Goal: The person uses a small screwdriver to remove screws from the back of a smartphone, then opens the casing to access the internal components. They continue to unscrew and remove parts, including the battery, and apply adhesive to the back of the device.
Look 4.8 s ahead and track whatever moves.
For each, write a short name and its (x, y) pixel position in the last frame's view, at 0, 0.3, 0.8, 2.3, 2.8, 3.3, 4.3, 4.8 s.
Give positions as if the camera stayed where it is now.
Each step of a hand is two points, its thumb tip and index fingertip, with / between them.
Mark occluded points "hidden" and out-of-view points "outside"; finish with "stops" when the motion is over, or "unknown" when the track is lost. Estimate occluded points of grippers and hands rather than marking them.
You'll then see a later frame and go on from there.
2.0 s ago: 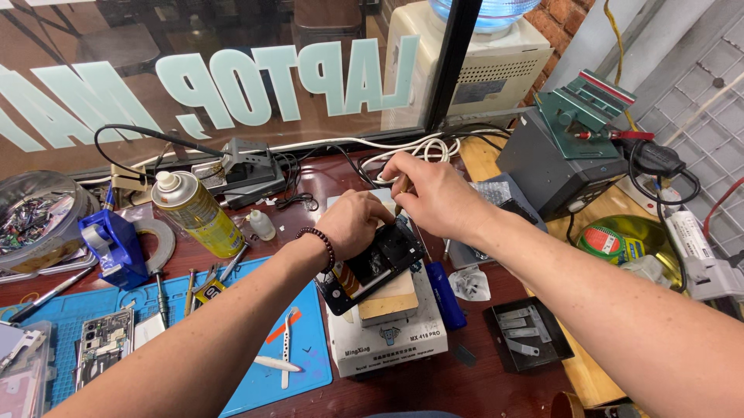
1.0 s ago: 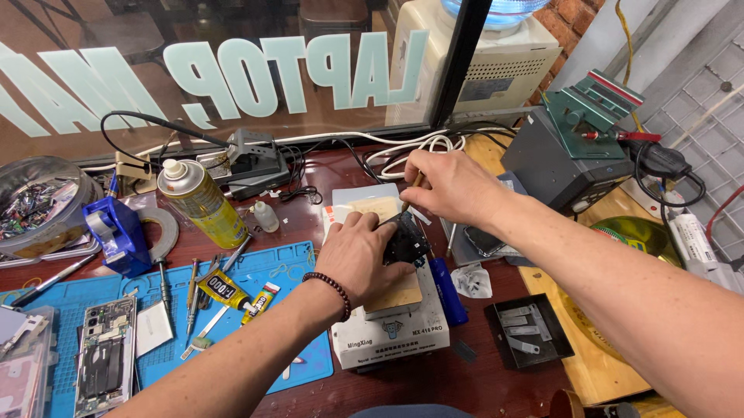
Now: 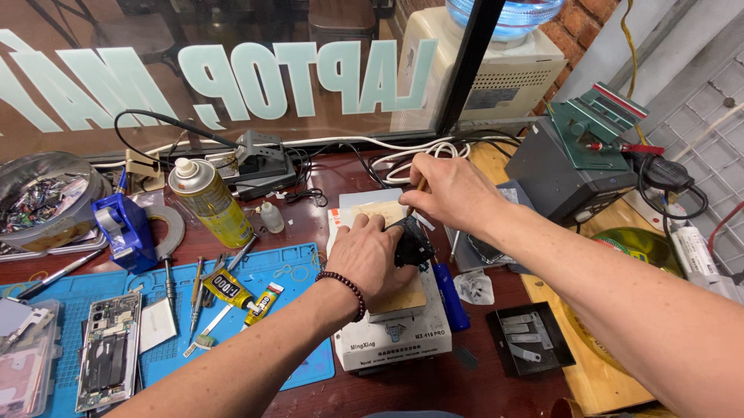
black smartphone with open back: (395, 250) (396, 249) (393, 251) (389, 256) (344, 218) (347, 212) (366, 213) (369, 219)
small brass screwdriver: (417, 192) (417, 192) (415, 191) (435, 275) (430, 272) (430, 271) (420, 227) (444, 234)
left hand: (410, 270)/(396, 243) (408, 268)/(395, 243) (407, 269)/(394, 244) (400, 278)/(381, 248) (350, 189)/(367, 211) (319, 173)/(373, 187) (340, 172)/(383, 194) (344, 179)/(388, 199)
right hand: (407, 197)/(417, 182) (405, 198)/(417, 182) (403, 196)/(412, 181) (413, 280)/(417, 281) (400, 287)/(411, 283) (404, 281)/(414, 276) (401, 232)/(402, 225) (420, 237)/(420, 232)

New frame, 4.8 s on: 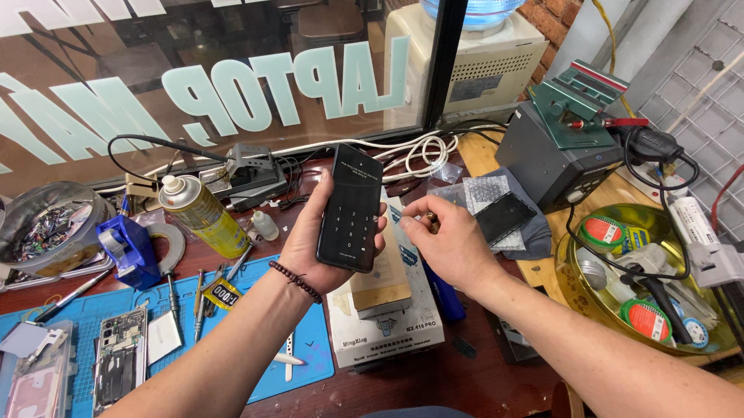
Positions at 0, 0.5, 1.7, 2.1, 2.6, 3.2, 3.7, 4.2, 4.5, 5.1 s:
black smartphone with open back: (351, 208) (383, 238) (375, 254) (368, 264) stops
small brass screwdriver: (428, 217) (495, 300) (482, 280) stops
yellow and black T-7000 glue tube: (222, 294) (222, 294) (222, 294) (222, 294) (243, 278) (314, 241) (366, 210) (372, 176) (360, 186) (419, 201)
left hand: (323, 172)/(369, 188) (401, 258)/(374, 230) (335, 261)/(330, 260) (283, 265)/(278, 270) (248, 253)/(250, 249) (308, 253)/(307, 263) (366, 217)/(370, 213) (365, 143)/(373, 180) (349, 169)/(354, 190) (252, 279)/(252, 270)
right hand: (404, 222)/(406, 217) (484, 278)/(473, 256) (487, 233)/(492, 243) (443, 183)/(445, 191) (279, 254)/(279, 239) (317, 235)/(301, 227) (373, 206)/(376, 184) (356, 172)/(341, 151) (347, 190)/(334, 172) (415, 211)/(418, 193)

